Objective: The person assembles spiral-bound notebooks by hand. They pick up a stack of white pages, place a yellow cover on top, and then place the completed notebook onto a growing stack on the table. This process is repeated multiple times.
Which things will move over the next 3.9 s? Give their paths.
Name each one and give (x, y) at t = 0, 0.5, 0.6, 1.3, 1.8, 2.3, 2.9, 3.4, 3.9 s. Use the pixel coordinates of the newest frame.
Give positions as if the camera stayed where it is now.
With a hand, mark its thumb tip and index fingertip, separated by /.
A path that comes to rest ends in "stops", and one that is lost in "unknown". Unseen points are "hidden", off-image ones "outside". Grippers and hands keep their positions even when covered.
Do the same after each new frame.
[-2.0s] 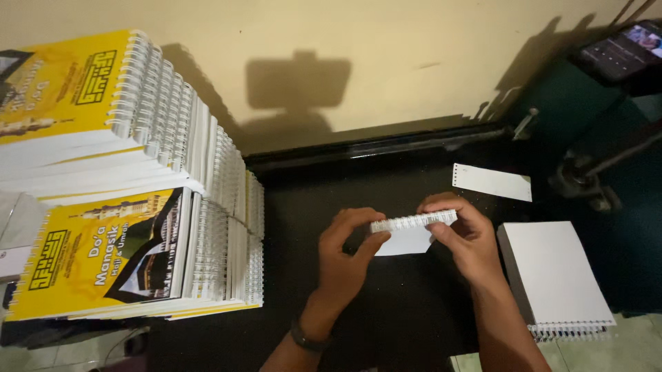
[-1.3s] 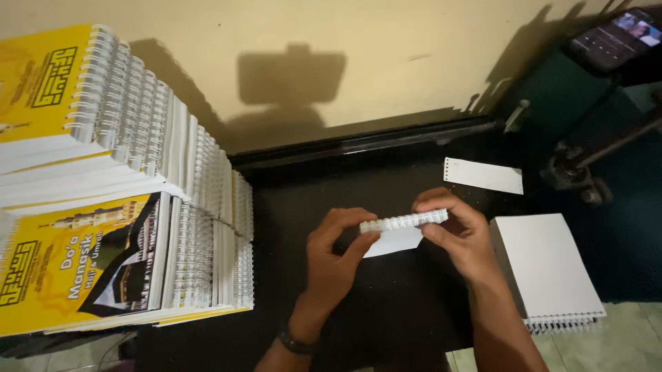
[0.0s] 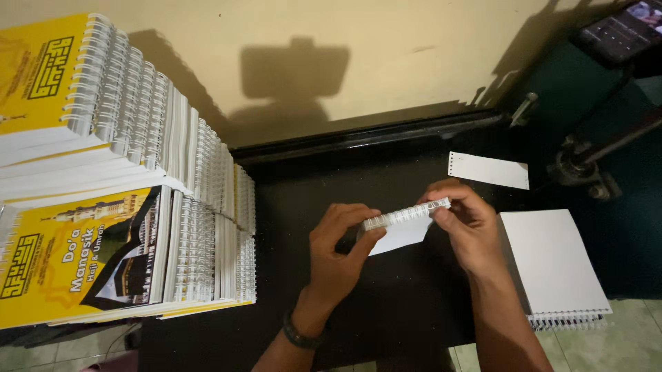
spiral notebook with yellow cover: (403, 227) (403, 227) (401, 231) (403, 201) (399, 193) (409, 179) (406, 199) (421, 228) (426, 224)
left hand: (384, 234)/(380, 222) (381, 233)/(379, 221) (382, 234)/(378, 224) (378, 225)/(365, 205) (405, 242)/(371, 199) (409, 223)/(380, 184) (388, 211)/(359, 191) (403, 219)/(397, 205) (403, 225)/(403, 214)
right hand: (435, 212)/(430, 201) (432, 217)/(427, 205) (432, 216)/(427, 205) (420, 197)/(428, 188) (432, 195)/(438, 181) (440, 192)/(446, 177) (435, 190)/(444, 184) (449, 204)/(451, 186) (453, 209)/(444, 193)

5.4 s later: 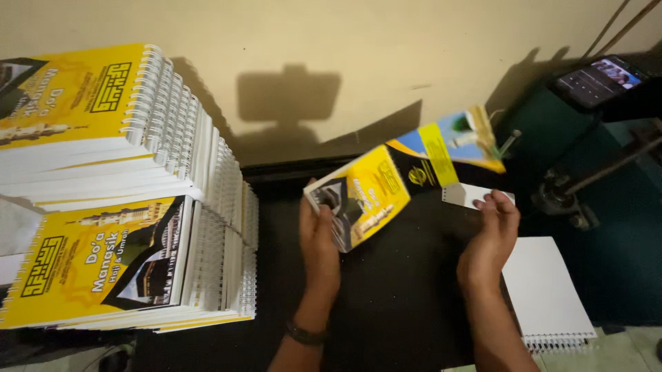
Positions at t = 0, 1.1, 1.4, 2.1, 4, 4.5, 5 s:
spiral notebook with yellow cover: (362, 196) (377, 214) (386, 222) (380, 226) hidden (222, 343) (126, 225)
left hand: (331, 211)/(319, 187) (358, 220)/(335, 188) (369, 228)/(359, 208) (363, 229)/(350, 209) (339, 367)/(353, 350) outside outside
right hand: (490, 207)/(488, 197) (417, 225)/(413, 219) (413, 232)/(421, 218) (420, 227)/(419, 217) (446, 200)/(430, 182) unknown

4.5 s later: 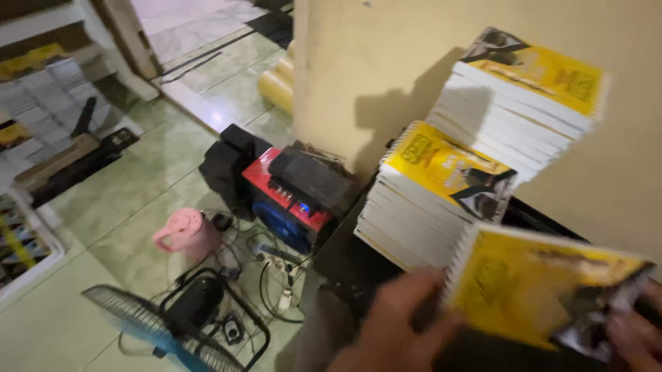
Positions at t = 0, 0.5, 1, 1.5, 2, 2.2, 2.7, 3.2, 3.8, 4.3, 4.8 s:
spiral notebook with yellow cover: (543, 289) (470, 165) (452, 166) (453, 173) (451, 174) (450, 174) (450, 174) (435, 162) stops
left hand: (464, 320)/(465, 287) (406, 156)/(408, 140) (403, 181)/(395, 142) (398, 181)/(392, 150) (397, 181)/(387, 155) (393, 182)/(385, 157) (398, 187)/(387, 153) (444, 344)/(452, 342) outside/(488, 366) outside outside/(535, 371)

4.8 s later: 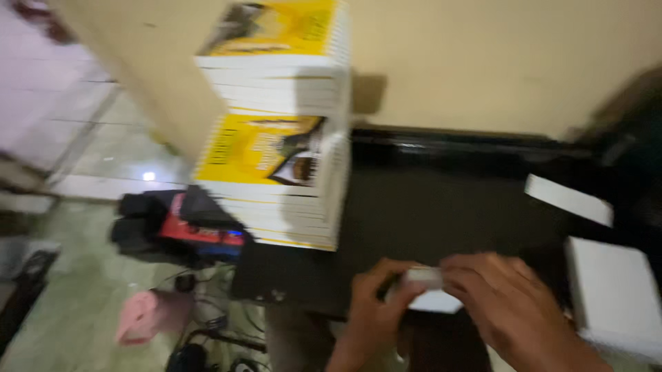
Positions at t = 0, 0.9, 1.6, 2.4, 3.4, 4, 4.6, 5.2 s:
white spiral notebook: (432, 289) (442, 305) (444, 307) (449, 299) (443, 294) (455, 257) (452, 255) (446, 255)
left hand: (425, 295)/(422, 281) (424, 298)/(429, 284) (443, 318)/(445, 292) (437, 311)/(446, 293) (427, 302)/(427, 278) (415, 262)/(404, 232) (415, 267)/(412, 241) (433, 305)/(403, 255)
right hand: (460, 300)/(445, 288) (474, 308)/(469, 287) (472, 315)/(463, 294) (474, 314)/(463, 292) (457, 303)/(455, 276) (476, 226)/(473, 208) (491, 277)/(512, 252) (451, 322)/(490, 274)

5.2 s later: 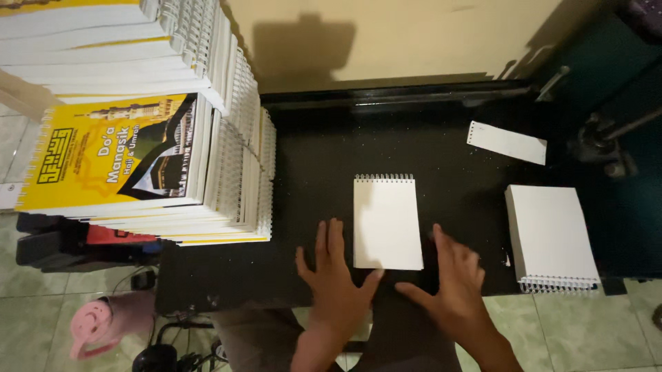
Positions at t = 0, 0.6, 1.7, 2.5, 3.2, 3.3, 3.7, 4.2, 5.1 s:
white spiral notebook: (387, 222) (397, 142) (398, 138) (399, 139) (403, 139) (404, 141) (402, 143) (404, 143) (396, 159)
left hand: (379, 275)/(342, 230) (390, 187)/(366, 141) (395, 183)/(366, 141) (394, 181)/(368, 143) (396, 185)/(370, 145) (396, 184)/(369, 144) (396, 185)/(366, 143) (398, 184)/(369, 143) (379, 169)/(363, 142)
right hand: (398, 289)/(433, 232) (406, 192)/(427, 156) (406, 184)/(426, 149) (408, 184)/(425, 148) (409, 185)/(427, 150) (409, 184)/(428, 150) (409, 186)/(427, 154) (409, 186)/(427, 152) (422, 170)/(429, 156)

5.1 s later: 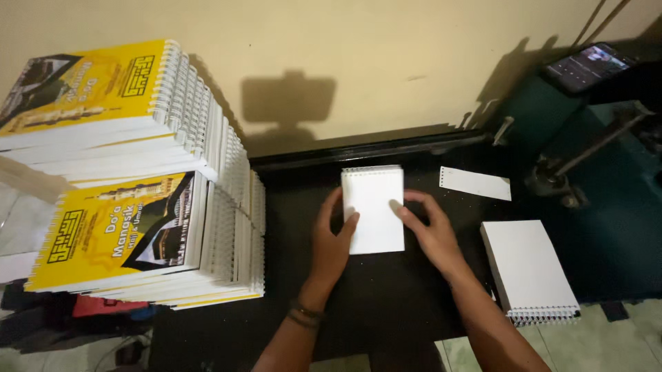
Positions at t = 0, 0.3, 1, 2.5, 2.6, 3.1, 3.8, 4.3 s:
white spiral notebook: (373, 210) (380, 226) (382, 232) (378, 236) (377, 232) (364, 212) (365, 194) (366, 196)
left hand: (359, 220)/(343, 196) (355, 222)/(350, 206) (356, 227)/(359, 214) (367, 238)/(365, 223) (363, 232)/(358, 211) (351, 244)/(325, 209) (363, 234)/(337, 197) (363, 231)/(340, 200)
right hand: (398, 218)/(404, 203) (415, 231)/(413, 212) (402, 237)/(398, 230) (407, 235)/(414, 217) (402, 235)/(416, 207) (390, 232)/(403, 208) (384, 235)/(394, 205) (384, 233)/(395, 204)

